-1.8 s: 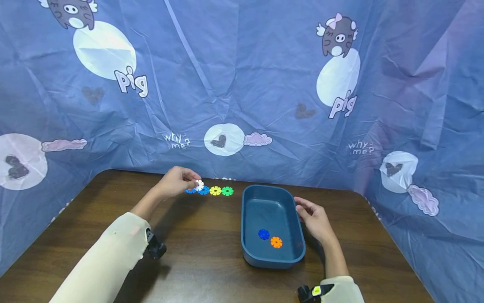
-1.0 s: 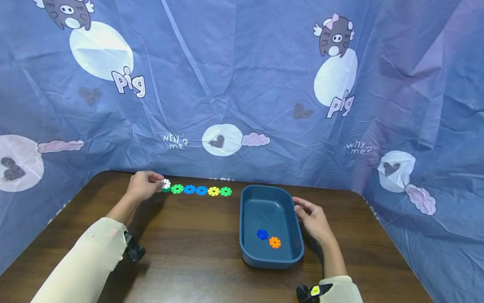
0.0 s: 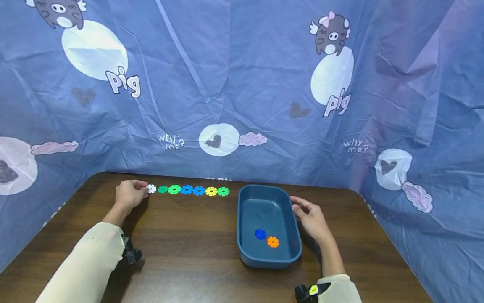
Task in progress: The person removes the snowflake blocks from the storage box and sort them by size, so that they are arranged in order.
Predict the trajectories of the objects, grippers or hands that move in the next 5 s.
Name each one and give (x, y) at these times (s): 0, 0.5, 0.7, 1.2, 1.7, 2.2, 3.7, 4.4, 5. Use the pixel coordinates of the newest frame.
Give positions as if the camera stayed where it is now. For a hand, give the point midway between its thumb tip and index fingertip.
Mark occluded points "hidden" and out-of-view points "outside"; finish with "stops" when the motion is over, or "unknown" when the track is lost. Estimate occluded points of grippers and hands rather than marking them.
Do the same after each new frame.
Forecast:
left hand: (151, 186) (151, 185) (151, 185) (152, 186) (158, 181) (190, 177) (263, 216) (264, 228) (262, 231)

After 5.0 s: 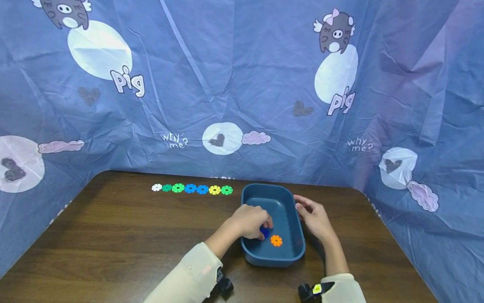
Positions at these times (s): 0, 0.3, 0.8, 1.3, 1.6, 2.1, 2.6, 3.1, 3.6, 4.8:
dark blue snowflake block: (265, 232) (265, 234) (265, 234) (267, 232) (269, 231) (270, 227) (263, 204) (236, 189) (196, 181) (144, 186)
left hand: (265, 230) (265, 232) (264, 233) (266, 230) (267, 229) (270, 223) (262, 199) (234, 186) (197, 178) (147, 183)

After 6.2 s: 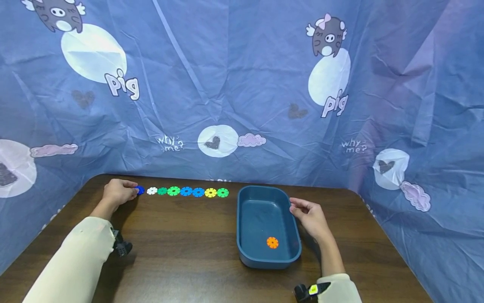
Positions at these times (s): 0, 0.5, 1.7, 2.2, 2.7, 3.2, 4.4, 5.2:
left hand: (140, 188) (142, 187) (147, 181) (172, 176) (201, 180) (228, 190) (271, 227) (272, 238)

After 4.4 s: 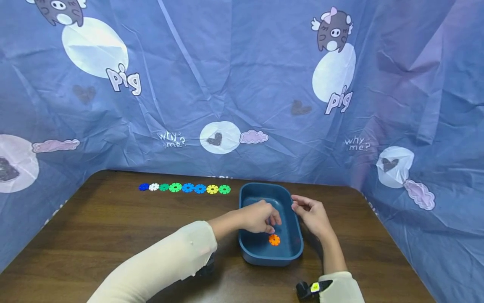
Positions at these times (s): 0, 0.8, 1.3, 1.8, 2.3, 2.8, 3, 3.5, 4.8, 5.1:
orange snowflake block: (275, 240) (275, 240) (275, 239) (275, 239) (274, 238) (269, 225) (262, 220) (239, 206) (160, 185) (143, 181)
left hand: (273, 225) (274, 235) (273, 237) (273, 238) (271, 234) (266, 221) (259, 217) (238, 204) (162, 183) (145, 180)

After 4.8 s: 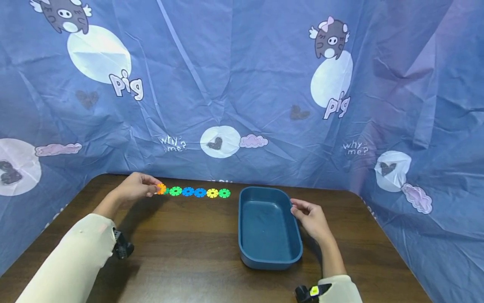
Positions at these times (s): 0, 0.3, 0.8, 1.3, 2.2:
orange snowflake block: (160, 189) (143, 184) (135, 186) stops
left hand: (163, 187) (146, 183) (137, 184) (134, 186) (134, 188)

